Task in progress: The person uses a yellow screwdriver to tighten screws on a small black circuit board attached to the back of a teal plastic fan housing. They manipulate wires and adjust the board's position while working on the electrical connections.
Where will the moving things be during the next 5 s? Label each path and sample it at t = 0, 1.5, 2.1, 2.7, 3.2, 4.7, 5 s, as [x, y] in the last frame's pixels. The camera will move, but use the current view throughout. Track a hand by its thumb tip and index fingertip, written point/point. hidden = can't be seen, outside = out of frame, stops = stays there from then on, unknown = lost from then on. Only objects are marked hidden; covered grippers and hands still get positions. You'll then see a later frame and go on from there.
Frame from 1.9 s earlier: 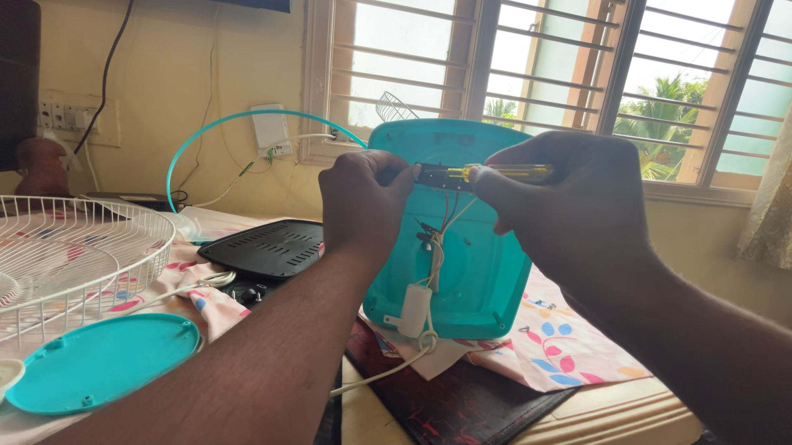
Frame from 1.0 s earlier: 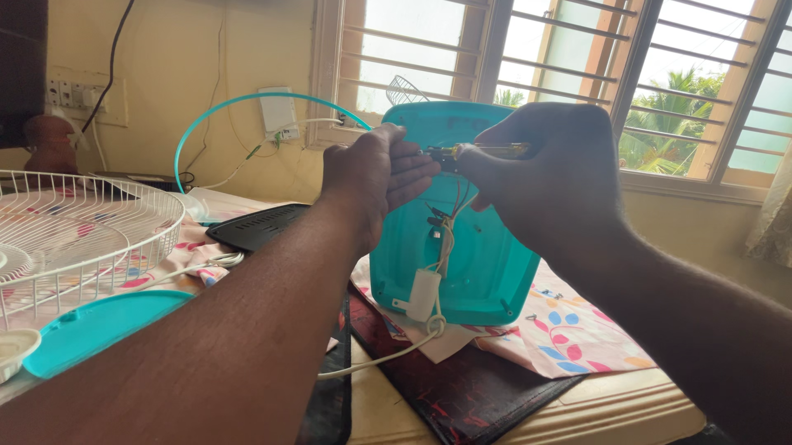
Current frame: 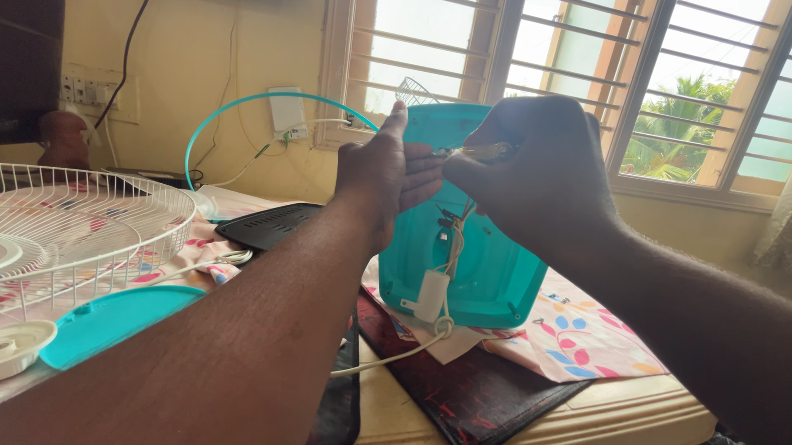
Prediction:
yellow screwdriver: [480, 152] [527, 137] [483, 135] [472, 136] [461, 130] [455, 145] [487, 140]
left hand: [397, 106]/[424, 150] [436, 153]/[429, 153] [433, 153]/[429, 154] [434, 155]/[427, 153] [436, 155]/[427, 153] stops
right hand: [458, 159]/[475, 149] [513, 137]/[516, 136] [483, 131]/[479, 129] [455, 151]/[463, 132] [448, 154]/[445, 130] [453, 126]/[466, 117] [467, 135]/[484, 121]

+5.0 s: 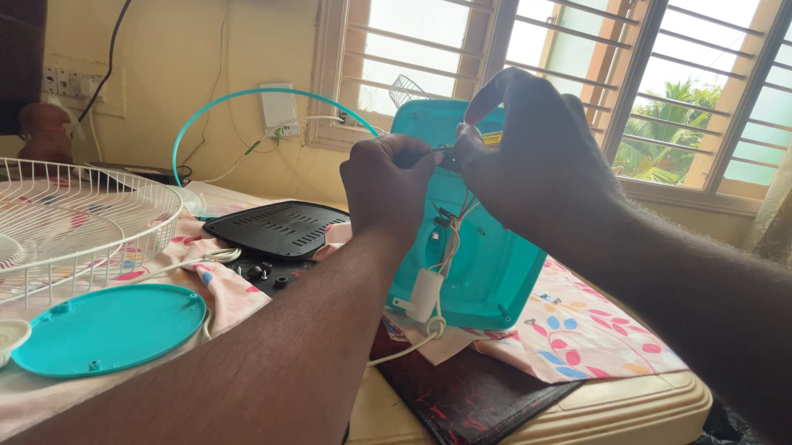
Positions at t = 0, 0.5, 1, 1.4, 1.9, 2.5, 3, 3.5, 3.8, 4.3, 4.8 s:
yellow screwdriver: [485, 140] [488, 130] [477, 122] [477, 121] [475, 119] [481, 121] [468, 120] [469, 116] [461, 113] [471, 109] [454, 114]
right hand: [465, 134]/[482, 120] [465, 147]/[474, 133] [461, 143]/[473, 119] [457, 144]/[473, 115] [455, 128]/[484, 116] [454, 129]/[468, 119] [443, 129]/[456, 113] [442, 125]/[473, 104] [451, 111]/[483, 111] [435, 115]/[468, 96] [430, 119]/[478, 114]

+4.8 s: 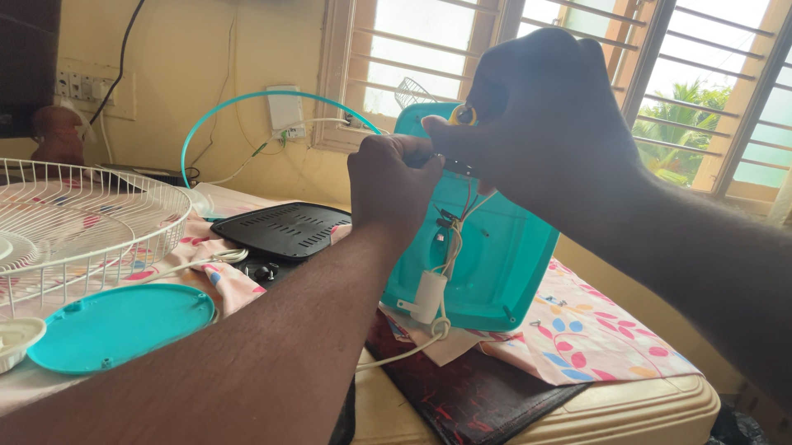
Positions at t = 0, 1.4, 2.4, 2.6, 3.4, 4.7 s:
yellow screwdriver: [459, 119] [468, 128] [491, 137] [482, 131] [473, 127] [470, 170]
left hand: [440, 156]/[435, 145] [438, 158]/[434, 147] [385, 249]/[373, 220] [384, 253]/[373, 222] [387, 254]/[382, 221] [383, 260]/[379, 228]
right hand: [435, 123]/[482, 119] [467, 104]/[511, 121] [502, 144]/[503, 132] [490, 140]/[500, 132] [452, 155]/[455, 107] [456, 155]/[451, 172]

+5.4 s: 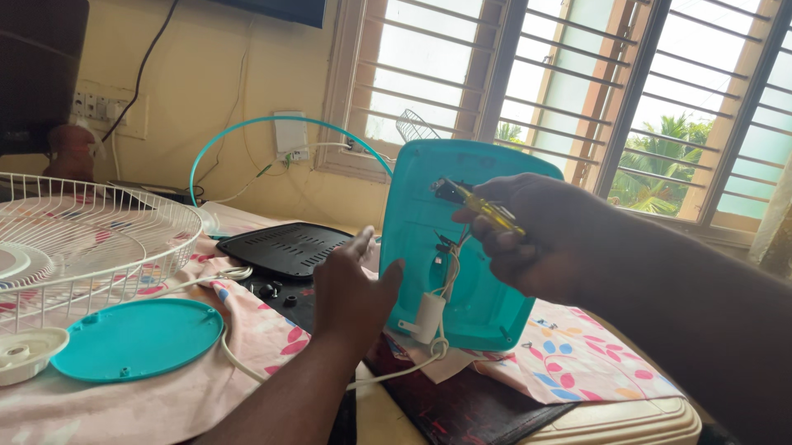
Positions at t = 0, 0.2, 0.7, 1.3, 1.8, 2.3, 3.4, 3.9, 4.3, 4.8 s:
yellow screwdriver: [485, 210] [500, 176] [487, 164] [479, 162] [464, 159] [469, 161] [470, 156] [458, 165] [479, 146] [464, 164]
left hand: [402, 258]/[368, 222] [416, 205]/[398, 174] [442, 184]/[432, 180] [443, 182]/[434, 182] [443, 182]/[435, 178] [441, 182]/[432, 181] stops
right hand: [483, 195]/[464, 212] [513, 173]/[506, 185] [471, 187]/[483, 161] [464, 188]/[478, 166] [450, 157]/[478, 146] [450, 165]/[471, 163] [485, 165]/[492, 137] [464, 146]/[510, 147] [475, 154]/[493, 130] [472, 158]/[516, 179]

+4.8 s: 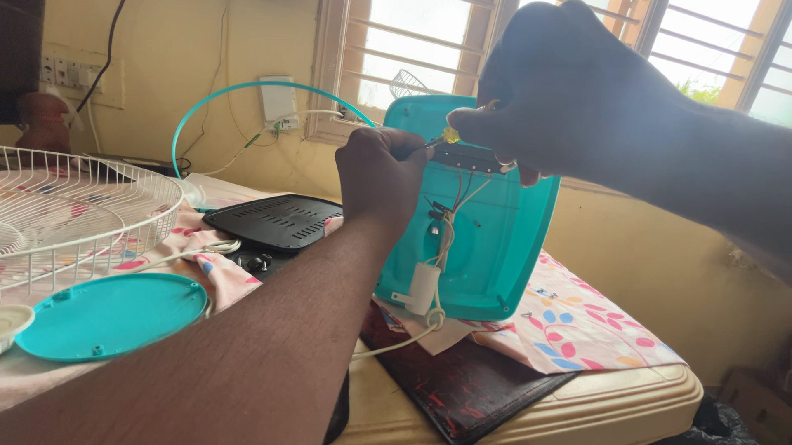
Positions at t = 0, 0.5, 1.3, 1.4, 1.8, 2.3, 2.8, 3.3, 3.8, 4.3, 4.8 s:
yellow screwdriver: [460, 127] [467, 145] [497, 129] [494, 127] [486, 136] [480, 142] [473, 138] [464, 132] [463, 105] [490, 134] [484, 126]
right hand: [469, 120]/[517, 143] [476, 128]/[478, 156] [491, 150]/[505, 120] [481, 159]/[497, 120] [462, 169]/[481, 144] [464, 165]/[465, 142] [468, 162]/[471, 143] [450, 158]/[463, 137] [433, 108]/[442, 133] [515, 100]/[497, 123] [488, 136]/[487, 129]

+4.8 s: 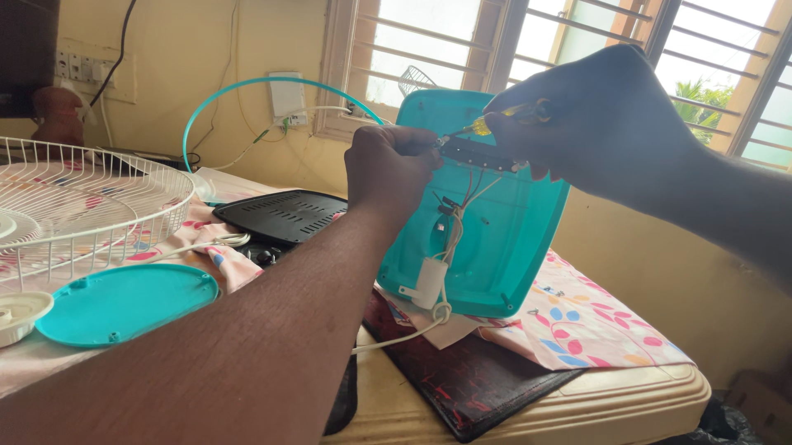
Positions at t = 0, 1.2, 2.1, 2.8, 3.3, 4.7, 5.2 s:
yellow screwdriver: [497, 120] [466, 124] [441, 147] [486, 148] [507, 115] [488, 122] [483, 121]
left hand: [438, 158]/[433, 138] [435, 155]/[430, 146] [439, 156]/[431, 147] [408, 143]/[404, 132] [396, 219]/[364, 183] [410, 146]/[405, 127] [390, 127]/[430, 143]
right hand: [501, 130]/[501, 124] [437, 131]/[455, 130] [446, 135]/[440, 148] [491, 130]/[467, 146] [506, 106]/[506, 112] [480, 133]/[490, 123] [466, 147]/[484, 127]

